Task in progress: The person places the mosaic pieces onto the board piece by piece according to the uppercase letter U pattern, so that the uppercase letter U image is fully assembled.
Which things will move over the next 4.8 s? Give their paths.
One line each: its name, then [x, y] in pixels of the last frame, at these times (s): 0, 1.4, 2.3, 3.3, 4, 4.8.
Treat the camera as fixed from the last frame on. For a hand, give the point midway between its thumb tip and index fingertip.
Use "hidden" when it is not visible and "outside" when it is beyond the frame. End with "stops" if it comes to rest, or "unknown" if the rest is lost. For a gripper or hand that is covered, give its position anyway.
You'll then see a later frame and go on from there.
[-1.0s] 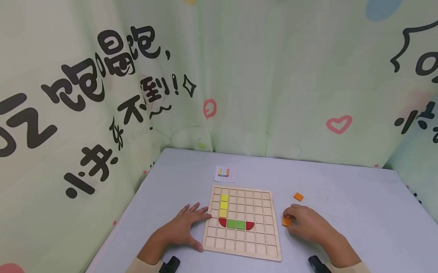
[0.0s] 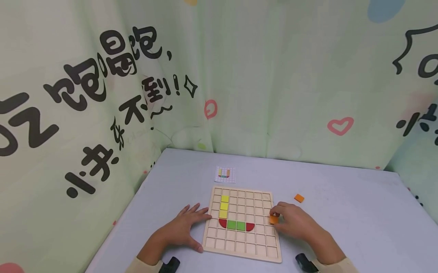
orange square tile: [274, 220] [253, 218] stops
right hand: [277, 219] [258, 217] [255, 216] [255, 217] [255, 216] [279, 218]

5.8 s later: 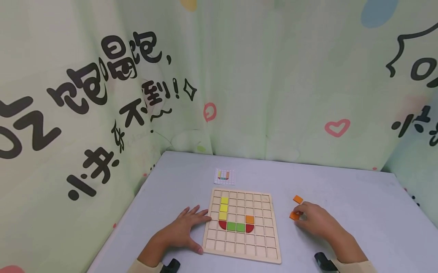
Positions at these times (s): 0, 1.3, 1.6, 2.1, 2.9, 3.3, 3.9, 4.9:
orange square tile: [295, 215] [288, 215] [285, 211] [278, 210] [261, 211] [254, 211] [250, 210] [250, 211]
right hand: [299, 217] [293, 214] [289, 211] [283, 209] [265, 209] [259, 210] [254, 208] [254, 209]

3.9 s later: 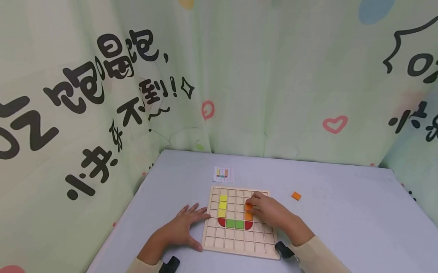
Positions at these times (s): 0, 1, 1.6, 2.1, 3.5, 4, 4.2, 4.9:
right hand: [252, 205] [252, 206] [252, 207] [257, 206] [297, 198] stops

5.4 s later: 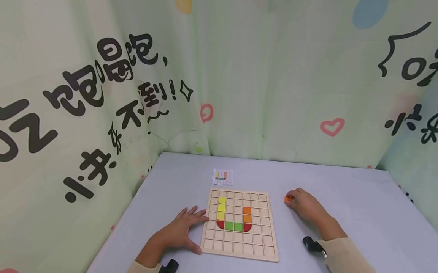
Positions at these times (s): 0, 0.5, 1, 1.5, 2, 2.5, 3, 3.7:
orange square tile: [288, 199] [281, 200] [272, 201] [262, 200] [254, 202] [249, 203] stops
right hand: [291, 200] [283, 200] [275, 200] [264, 200] [256, 201] [251, 201] stops

